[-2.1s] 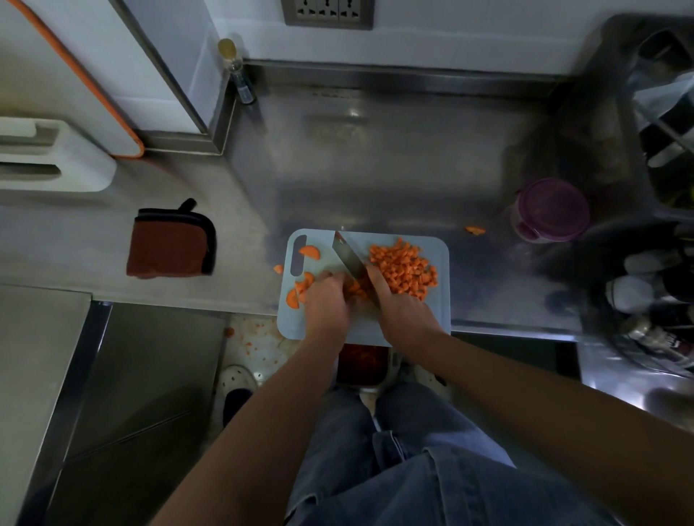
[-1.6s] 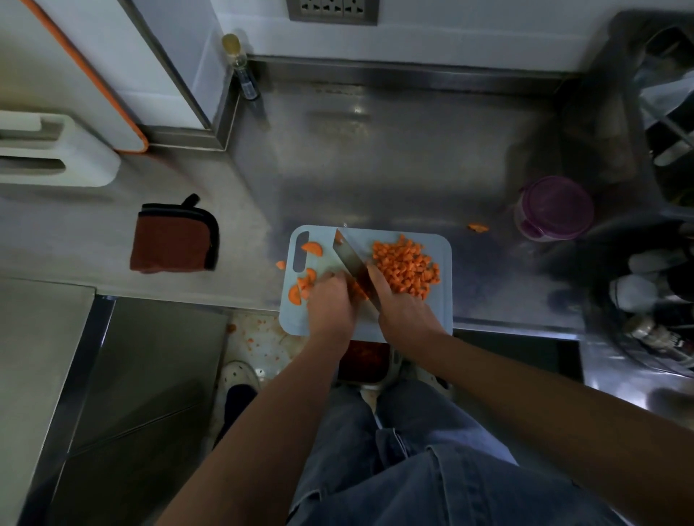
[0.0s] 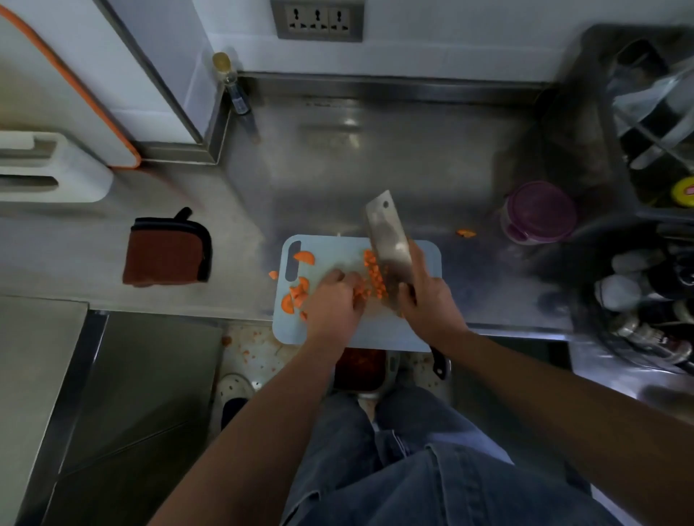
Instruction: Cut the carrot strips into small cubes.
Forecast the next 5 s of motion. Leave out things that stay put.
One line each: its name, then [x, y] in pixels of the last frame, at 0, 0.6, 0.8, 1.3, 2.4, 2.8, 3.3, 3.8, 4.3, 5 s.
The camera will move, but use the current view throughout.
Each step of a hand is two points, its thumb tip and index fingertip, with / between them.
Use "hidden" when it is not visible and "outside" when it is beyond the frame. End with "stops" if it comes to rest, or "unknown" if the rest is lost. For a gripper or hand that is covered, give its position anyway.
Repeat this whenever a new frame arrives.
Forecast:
steel cleaver with black handle: [391, 247] [425, 249] [422, 248] [380, 273] [410, 254] [410, 256] [401, 256] [387, 268] [373, 279] [380, 270]
bunch of carrot strips: [359, 291] [387, 281] [377, 278] [350, 290] [368, 279] [372, 271] [344, 273] [343, 291] [343, 298] [349, 291]
left hand: [359, 294]/[356, 286] [379, 283]/[381, 282] [372, 278]/[369, 274] [335, 284]/[329, 285] [361, 281]/[365, 268] [367, 275]/[368, 264] [341, 272]/[342, 269] [340, 295]/[336, 276] [336, 299]/[333, 292] [357, 277]/[344, 281]
right hand: [404, 282]/[408, 235] [433, 289]/[442, 240] [433, 287]/[442, 239] [400, 302]/[395, 252] [419, 287]/[424, 243] [419, 289]/[424, 247] [409, 287]/[409, 245] [402, 300]/[402, 252] [391, 306]/[386, 261] [400, 297]/[397, 264]

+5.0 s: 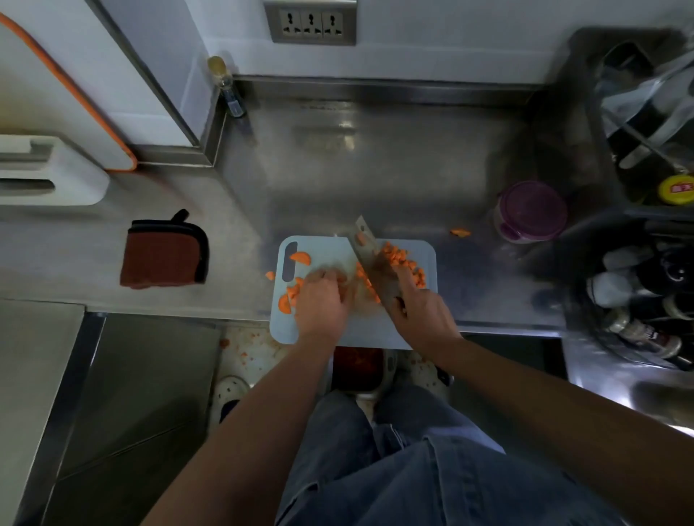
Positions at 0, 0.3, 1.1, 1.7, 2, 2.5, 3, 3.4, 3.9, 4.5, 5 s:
steel cleaver with black handle: [375, 269] [340, 270] [352, 285] [336, 276] [350, 268] [356, 280] [354, 268] [345, 271] [345, 271] [345, 266] [337, 269]
left hand: [353, 276]/[340, 281] [340, 263]/[343, 279] [327, 267]/[339, 280] [309, 260]/[318, 272] [329, 257]/[334, 274] [338, 298]/[333, 294] [341, 292]/[335, 293] [330, 292]/[336, 288] [333, 294]/[337, 293] [339, 295]/[335, 292] [335, 293]/[337, 298]
right hand: [396, 296]/[392, 263] [375, 312]/[357, 283] [381, 270]/[378, 267] [345, 306]/[352, 278] [367, 298]/[365, 284] [374, 312]/[380, 308] [375, 294]/[371, 286] [370, 308]/[364, 285] [368, 303]/[362, 274] [363, 294]/[360, 274] [363, 301]/[357, 280]

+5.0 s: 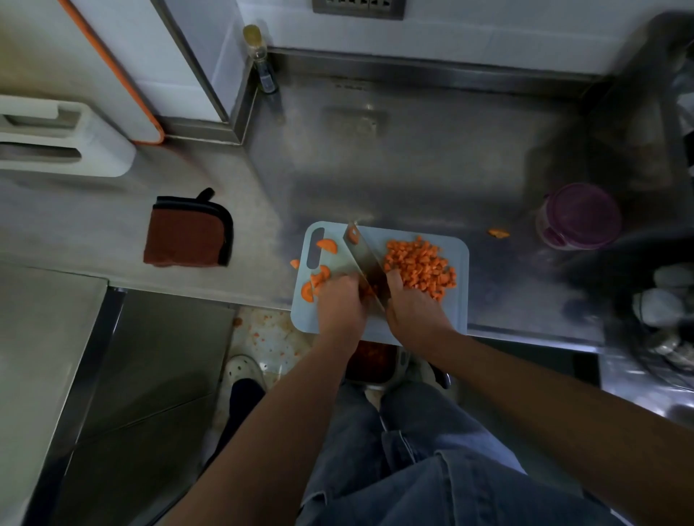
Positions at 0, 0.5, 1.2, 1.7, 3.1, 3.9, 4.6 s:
steel cleaver with black handle: [365, 264] [366, 269] [364, 271] [385, 260] [392, 270] [390, 267] [387, 257]
left hand: [360, 288]/[362, 292] [359, 293]/[361, 297] [356, 296]/[360, 299] [359, 300]/[353, 294] [311, 298]/[304, 296] [329, 274]/[325, 276] [320, 253]/[328, 252]
right hand: [391, 299]/[386, 277] [390, 309]/[383, 284] [387, 313]/[382, 283] [402, 291]/[402, 283] [404, 299]/[404, 276] [403, 295]/[405, 271] [401, 287]/[400, 274]

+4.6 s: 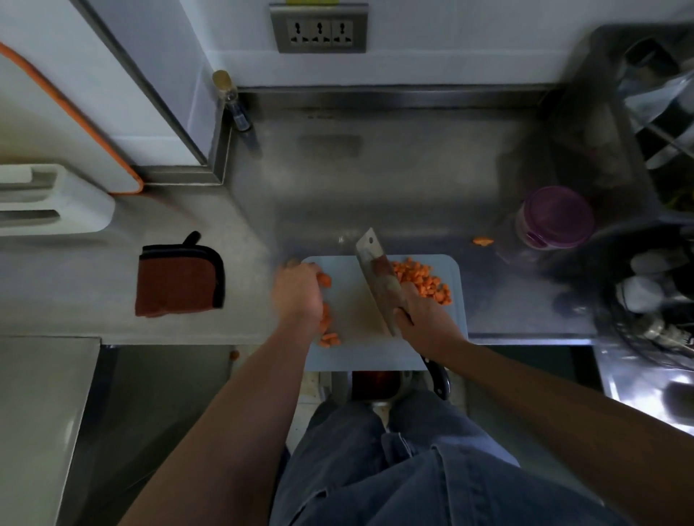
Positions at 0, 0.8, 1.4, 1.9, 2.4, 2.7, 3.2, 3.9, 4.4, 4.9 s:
steel cleaver with black handle: [381, 279] [384, 296] [387, 294] [378, 298] [373, 297] [373, 298] [369, 292] [397, 277] [386, 293] [372, 292]
half-moon carrot slice: [322, 279] [366, 298] [369, 303] [368, 308] [366, 309] [366, 309] [366, 309] [370, 302] [373, 310] [371, 310]
left hand: [314, 283]/[322, 280] [371, 295]/[364, 309] [369, 296]/[361, 312] [369, 300]/[357, 310] [369, 302]/[358, 309] [367, 303]/[360, 310] [366, 308]/[362, 314] [357, 302]/[365, 284] [357, 310]/[360, 304] [359, 311]/[364, 310]
right hand: [398, 307]/[396, 294] [406, 328]/[401, 303] [411, 322]/[405, 303] [406, 336]/[395, 310] [402, 337]/[393, 313] [403, 337]/[392, 309] [396, 331]/[389, 306] [419, 305]/[413, 290] [404, 318]/[403, 307] [397, 329]/[391, 310]

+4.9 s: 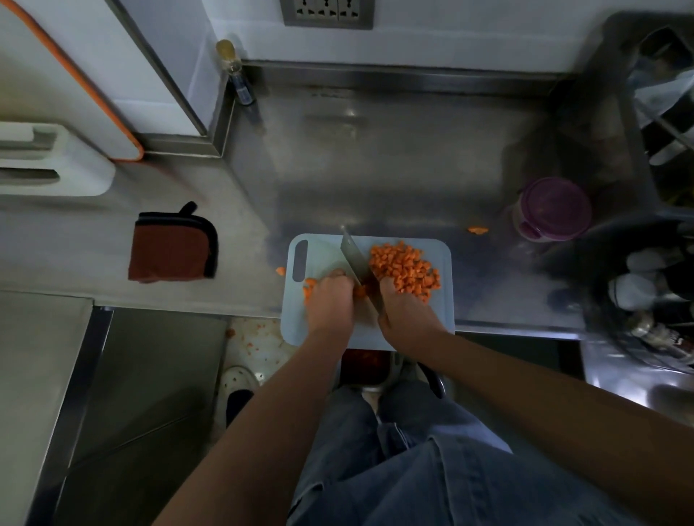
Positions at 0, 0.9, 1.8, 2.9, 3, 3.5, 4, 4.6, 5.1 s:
bunch of carrot slices: [309, 289] [309, 289] [309, 289] [311, 295] [312, 296] [312, 301] [316, 298] [325, 300] [328, 301]
left hand: [348, 291]/[353, 290] [342, 292]/[351, 294] [340, 290]/[348, 296] [317, 297]/[320, 289] [312, 298]/[309, 293] [317, 312]/[305, 303] [316, 301]/[313, 303] [319, 292]/[327, 291] [323, 301]/[330, 298]
right hand: [383, 309]/[379, 291] [373, 304]/[371, 283] [371, 303]/[369, 288] [374, 306]/[372, 285] [388, 299]/[388, 284] [378, 298]/[379, 285] [374, 295]/[376, 286] [381, 292]/[382, 285] [383, 294]/[383, 283]

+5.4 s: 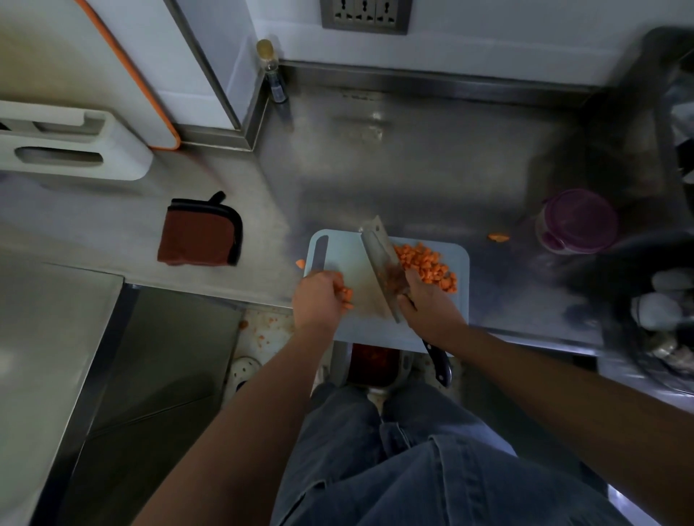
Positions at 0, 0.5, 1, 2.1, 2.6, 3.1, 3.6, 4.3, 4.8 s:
steel cleaver with black handle: [385, 267] [385, 268] [387, 270] [384, 276] [378, 276] [374, 279] [369, 277] [404, 257] [389, 270]
bunch of carrot slices: [345, 295] [347, 295] [348, 292] [367, 289] [371, 291] [369, 295] [367, 294] [376, 287] [371, 291]
left hand: [332, 295]/[346, 295] [339, 296]/[347, 294] [350, 293]/[345, 295] [369, 281]/[349, 283] [369, 289]/[367, 290] [370, 293]/[369, 293] [375, 294]/[365, 294] [361, 283]/[374, 267] [369, 287]/[364, 285]
right hand: [400, 293]/[400, 277] [401, 294]/[401, 282] [403, 296]/[404, 280] [401, 303]/[400, 283] [401, 303]/[397, 281] [400, 314]/[394, 292] [396, 314]/[389, 290] [420, 286]/[418, 269] [407, 294]/[405, 283]

